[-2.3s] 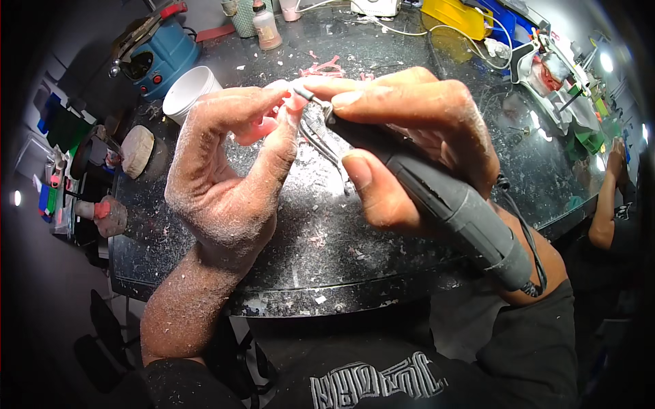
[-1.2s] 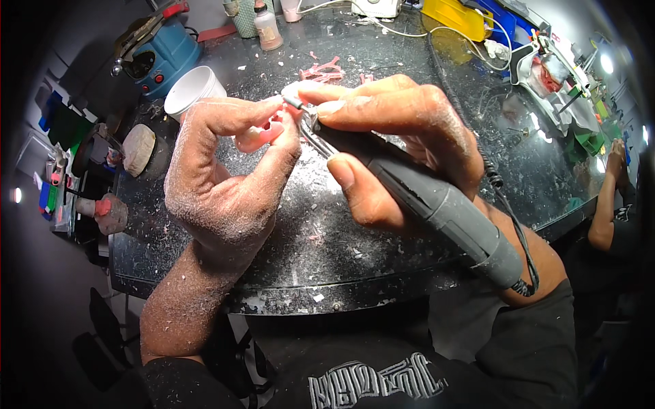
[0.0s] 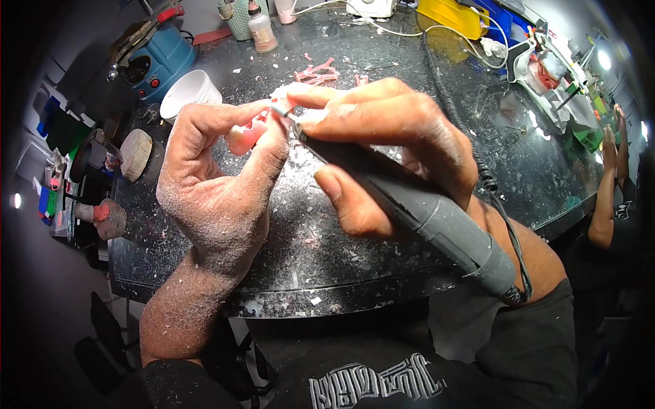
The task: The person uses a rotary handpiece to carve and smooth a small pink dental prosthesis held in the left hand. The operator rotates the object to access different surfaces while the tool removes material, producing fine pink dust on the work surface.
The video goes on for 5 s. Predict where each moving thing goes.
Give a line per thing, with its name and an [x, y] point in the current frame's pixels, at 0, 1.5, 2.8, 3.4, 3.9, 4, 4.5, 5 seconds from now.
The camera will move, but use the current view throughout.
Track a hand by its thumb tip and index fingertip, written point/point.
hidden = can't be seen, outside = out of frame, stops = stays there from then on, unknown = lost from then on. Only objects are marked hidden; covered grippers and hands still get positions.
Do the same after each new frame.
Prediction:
dark gray rotary handpiece: [412, 200] [404, 196] [418, 158] [440, 163] [440, 162] [437, 162] [437, 165] [436, 168]
pink dental prosthesis: [261, 121] [274, 103] [289, 83] [289, 70] [290, 80] stops
left hand: [275, 130]/[255, 115] [277, 121]/[258, 93] [282, 110]/[290, 74] [280, 109]/[278, 64] [285, 110]/[280, 74] stops
right hand: [324, 171]/[326, 116] [314, 175]/[318, 127] [324, 135]/[334, 63] [347, 142]/[344, 82] [344, 138]/[343, 77] [343, 138]/[342, 78] [343, 142]/[336, 86] [344, 142]/[337, 88]

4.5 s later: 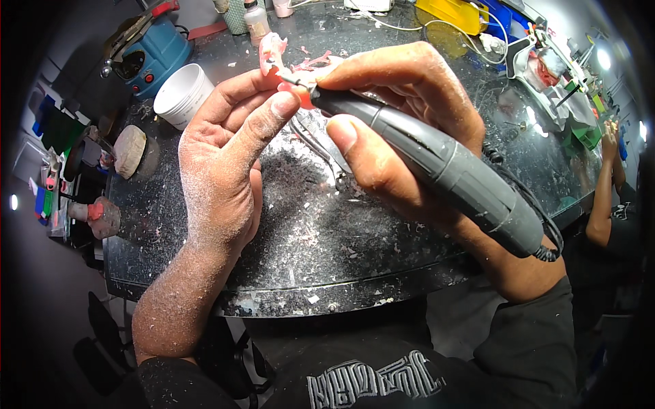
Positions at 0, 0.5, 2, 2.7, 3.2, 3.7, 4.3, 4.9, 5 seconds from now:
dark gray rotary handpiece: [438, 158] [437, 161] [433, 163] [434, 162] [438, 161] [440, 153] [415, 161] stops
pink dental prosthesis: [281, 72] [280, 74] [270, 76] [268, 76] [271, 69] [288, 87] [271, 124] [269, 131] [266, 125]
left hand: [279, 105]/[274, 72] [275, 102]/[273, 70] [276, 106]/[265, 72] [282, 109]/[261, 68] [279, 106]/[259, 63] [232, 89]/[281, 68] [239, 83]/[267, 110] [236, 79]/[266, 104] [233, 75]/[265, 103]
right hand: [339, 134]/[331, 75] [339, 134]/[332, 77] [331, 140]/[327, 89] [328, 141]/[328, 89] [337, 131]/[338, 85] [343, 116]/[345, 66] [323, 154]/[317, 103] [322, 160]/[308, 111] [320, 159]/[310, 105]

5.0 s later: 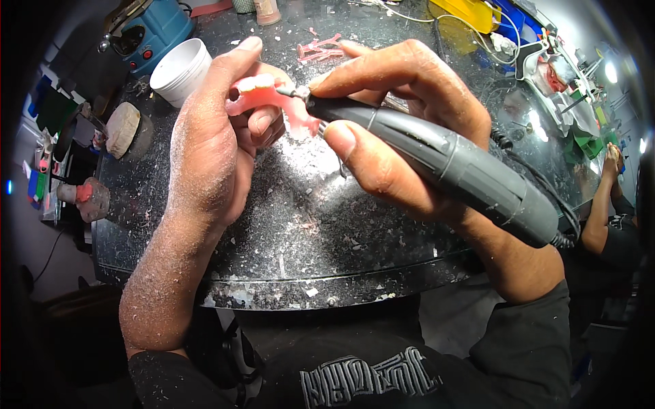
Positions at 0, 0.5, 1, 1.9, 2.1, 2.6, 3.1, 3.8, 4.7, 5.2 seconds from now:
dark gray rotary handpiece: [440, 151] [445, 158] [442, 159] [458, 143] [462, 140] [466, 134] [466, 134] [458, 135] [463, 137] [467, 140]
pink dental prosthesis: [274, 100] [297, 74] [306, 65] [303, 64] [300, 61] [302, 61] [304, 63] [309, 64] [316, 64] [306, 63]
left hand: [243, 44]/[274, 76] [254, 51]/[297, 50] [257, 56]/[290, 45] [256, 49]/[295, 37] [256, 51]/[295, 32] [260, 51]/[296, 31] [260, 50]/[297, 37] [267, 54]/[298, 34] [278, 58]/[304, 35] [299, 69]/[301, 26]
right hand: [336, 139]/[330, 79] [339, 120]/[342, 69] [339, 120]/[339, 73] [352, 111]/[355, 57] [359, 112]/[354, 59] [359, 111]/[357, 60] [358, 114]/[356, 58] [356, 107]/[350, 51] [364, 105]/[361, 48] [377, 109]/[375, 42]

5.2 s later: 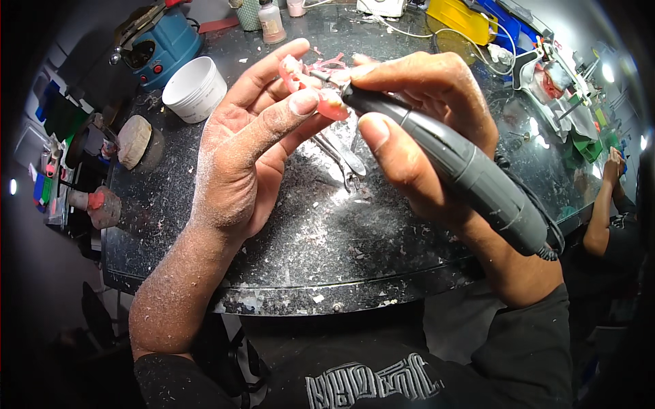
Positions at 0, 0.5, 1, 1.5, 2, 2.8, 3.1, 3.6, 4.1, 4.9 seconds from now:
dark gray rotary handpiece: [454, 156] [445, 181] [442, 180] [444, 180] [446, 168] [434, 167] [452, 135] [464, 115] [460, 95] [455, 155]
pink dental prosthesis: [311, 88] [295, 96] [298, 102] [300, 101] [304, 94] [310, 117] [311, 120] [307, 106] [329, 73] [316, 74]
left hand: [305, 96]/[306, 51] [303, 119]/[270, 78] [307, 131]/[273, 90] [308, 129]/[272, 92] [309, 119]/[278, 90] [323, 137]/[308, 83] [318, 133]/[308, 84] [304, 119]/[289, 64] [283, 100]/[286, 52] [293, 98]/[294, 50]
right hand: [374, 131]/[371, 72] [358, 148]/[366, 90] [346, 156]/[349, 103] [347, 157]/[349, 100] [344, 138]/[363, 76] [347, 115]/[342, 83] [346, 119]/[339, 81] [368, 74]/[366, 51] [375, 72]/[381, 38] [365, 123]/[367, 68]

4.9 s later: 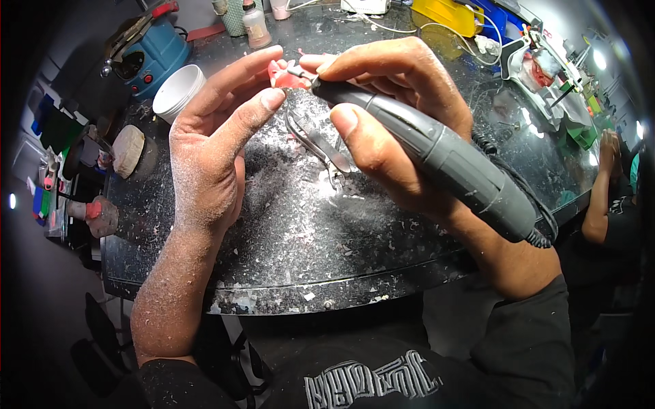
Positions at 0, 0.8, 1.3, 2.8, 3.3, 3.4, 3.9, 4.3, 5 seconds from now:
dark gray rotary handpiece: [430, 145] [432, 160] [431, 161] [435, 156] [421, 158] [427, 158] [419, 169] [414, 176] [413, 183]
pink dental prosthesis: [292, 76] [290, 67] [289, 66] [298, 68] [290, 76] [285, 79] [265, 73] [269, 81] [275, 96]
left hand: [269, 100]/[270, 54] [279, 113]/[270, 69] [276, 113]/[267, 69] [284, 115]/[271, 72] [284, 113]/[263, 62] [284, 114]/[268, 63] [279, 113]/[269, 73] [279, 113]/[268, 79] [280, 116]/[270, 92]
right hand: [337, 119]/[334, 65] [334, 134]/[336, 90] [330, 141]/[333, 93] [348, 132]/[332, 85] [338, 139]/[323, 90] [338, 141]/[323, 90] [329, 149]/[316, 99] [316, 150]/[318, 108] [316, 153]/[315, 112]

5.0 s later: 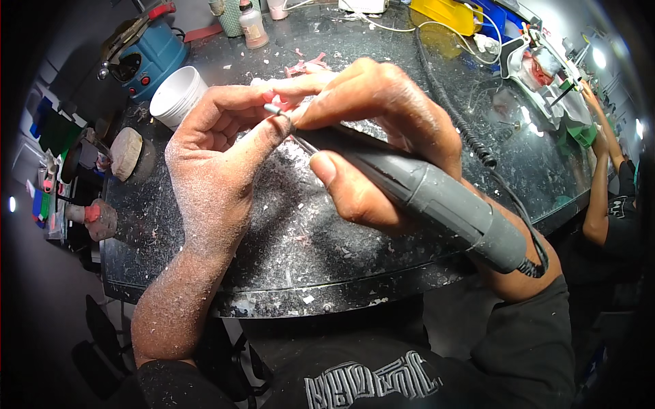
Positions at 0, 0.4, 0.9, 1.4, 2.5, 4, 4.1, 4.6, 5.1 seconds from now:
dark gray rotary handpiece: [414, 186] [423, 171] [409, 184] [409, 183] [433, 127] [429, 116] [433, 111] [442, 117] [428, 143]
pink dental prosthesis: [273, 97] [272, 74] [269, 75] [269, 96] [283, 77] [285, 85] [285, 84] [301, 73] [299, 64]
left hand: [279, 118]/[268, 94] [278, 113]/[268, 76] [276, 118]/[269, 81] [278, 117]/[268, 92] [261, 93]/[262, 74] [230, 89]/[259, 77] [229, 89]/[258, 75] [238, 93]/[288, 75] [260, 91]/[292, 68]
right hand: [315, 156]/[314, 115] [322, 148]/[323, 101] [315, 160]/[306, 113] [316, 158]/[309, 115] [342, 96]/[349, 40] [324, 95]/[335, 39] [323, 101]/[334, 42] [337, 77]/[350, 25] [333, 109]/[335, 53]

